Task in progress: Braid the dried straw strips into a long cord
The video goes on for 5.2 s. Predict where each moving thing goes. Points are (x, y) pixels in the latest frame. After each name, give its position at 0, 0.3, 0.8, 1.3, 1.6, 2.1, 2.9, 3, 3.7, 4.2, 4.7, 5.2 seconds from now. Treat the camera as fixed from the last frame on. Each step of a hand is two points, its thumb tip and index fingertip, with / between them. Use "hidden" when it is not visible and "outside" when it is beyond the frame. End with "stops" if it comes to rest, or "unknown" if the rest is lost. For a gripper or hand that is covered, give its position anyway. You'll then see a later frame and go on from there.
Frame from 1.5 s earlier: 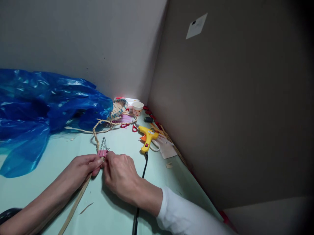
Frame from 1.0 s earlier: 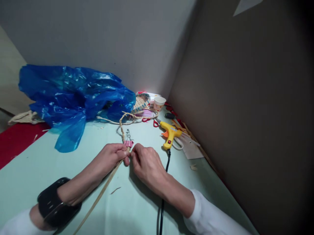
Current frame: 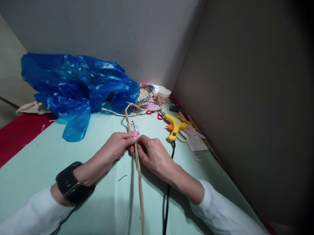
left hand: (140, 136)/(133, 147) (137, 145)/(136, 152) (135, 144)/(135, 153) (131, 143)/(127, 156) (137, 152)/(139, 158) (136, 152)/(135, 156) (140, 144)/(138, 149) (140, 142)/(138, 150) (137, 144)/(131, 151) (139, 146)/(136, 144) (137, 151)/(134, 149) (137, 148)/(136, 150)
right hand: (139, 145)/(137, 149) (144, 144)/(141, 148) (136, 140)/(136, 151) (136, 140)/(135, 148) (136, 140)/(136, 149) (137, 143)/(135, 148) (139, 143)/(136, 148) (140, 143)/(137, 150) (136, 159)/(131, 157) (136, 147)/(134, 149) (140, 146)/(139, 152) (137, 143)/(135, 148)

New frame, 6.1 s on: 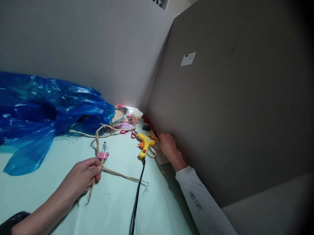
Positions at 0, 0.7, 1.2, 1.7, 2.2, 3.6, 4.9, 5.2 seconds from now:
loose dried straw strip: hidden (139, 178) (128, 201) (130, 191) (128, 208) (133, 209) (108, 177) (125, 224)
left hand: (106, 167)/(99, 176) (106, 166)/(106, 168) (110, 165)/(105, 171) (109, 166)/(105, 171) (109, 165)/(104, 172) (109, 167)/(103, 174) (105, 168)/(102, 173) (106, 167)/(103, 171)
right hand: (162, 139)/(161, 140) (122, 159)/(125, 163) (109, 175)/(112, 179) (109, 175)/(112, 178) (114, 174)/(111, 185) (111, 167)/(110, 173) (113, 182)/(110, 184) (109, 181)/(110, 182)

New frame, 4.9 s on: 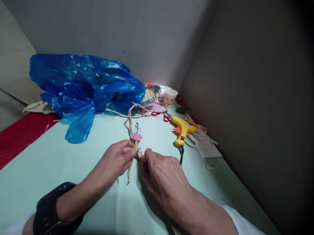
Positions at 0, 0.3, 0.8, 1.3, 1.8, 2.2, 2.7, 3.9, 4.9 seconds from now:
loose dried straw strip: (143, 160) (167, 219) (155, 204) (131, 200) (129, 200) (128, 203) (126, 215) hidden hidden
left hand: (140, 151)/(137, 154) (141, 150)/(138, 153) (143, 152)/(136, 152) (141, 153)/(136, 151) (137, 150)/(135, 149) (134, 149)/(139, 152) (141, 159)/(141, 173) (141, 149)/(142, 157) (142, 148)/(135, 158)
right hand: (149, 166)/(146, 168) (145, 164)/(145, 165) (139, 168)/(142, 167) (141, 153)/(139, 155) (134, 149)/(135, 155) (138, 147)/(140, 154) (138, 148)/(137, 152) (143, 149)/(141, 153) (147, 151)/(144, 156)

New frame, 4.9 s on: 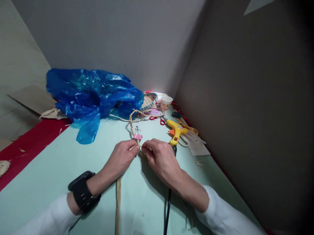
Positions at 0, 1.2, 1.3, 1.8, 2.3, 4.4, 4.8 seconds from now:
left hand: (140, 146)/(135, 155) (137, 149)/(133, 157) (136, 149)/(135, 158) (135, 154)/(136, 164) (142, 158)/(140, 167) (135, 156)/(137, 154) (136, 155)/(136, 149)
right hand: (145, 150)/(142, 153) (139, 147)/(144, 157) (138, 148)/(143, 157) (139, 148)/(144, 158) (135, 148)/(134, 156) (134, 151)/(138, 159) (136, 152)/(137, 164)

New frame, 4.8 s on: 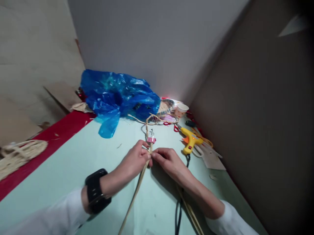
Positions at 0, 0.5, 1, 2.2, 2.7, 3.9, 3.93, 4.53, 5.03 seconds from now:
left hand: (154, 156)/(153, 151) (151, 153)/(151, 159) (157, 164)/(158, 175) (157, 155)/(153, 163) (159, 158)/(156, 162) (152, 156)/(151, 163) (152, 157)/(151, 166) (154, 155)/(155, 163) (151, 178)/(157, 177)
right hand: (153, 154)/(152, 165) (158, 155)/(160, 166) (158, 155)/(157, 168) (162, 163)/(160, 166) (157, 162)/(155, 164) (158, 156)/(161, 168) (158, 157)/(161, 169) (158, 155)/(155, 166) (155, 157)/(156, 168)

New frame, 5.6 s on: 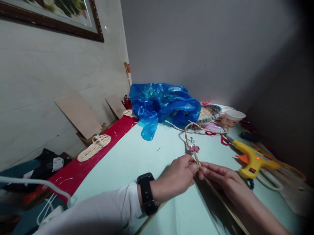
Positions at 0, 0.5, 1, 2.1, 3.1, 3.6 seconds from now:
left hand: (200, 166)/(201, 171) (199, 175)/(194, 177) (201, 169)/(199, 174) (196, 170)/(194, 168) (200, 166)/(193, 175) (207, 168)/(200, 174)
right hand: (197, 169)/(201, 180) (204, 178)/(202, 184) (202, 189)/(192, 183) (204, 172)/(202, 186) (202, 170)/(200, 180) (203, 172)/(202, 185)

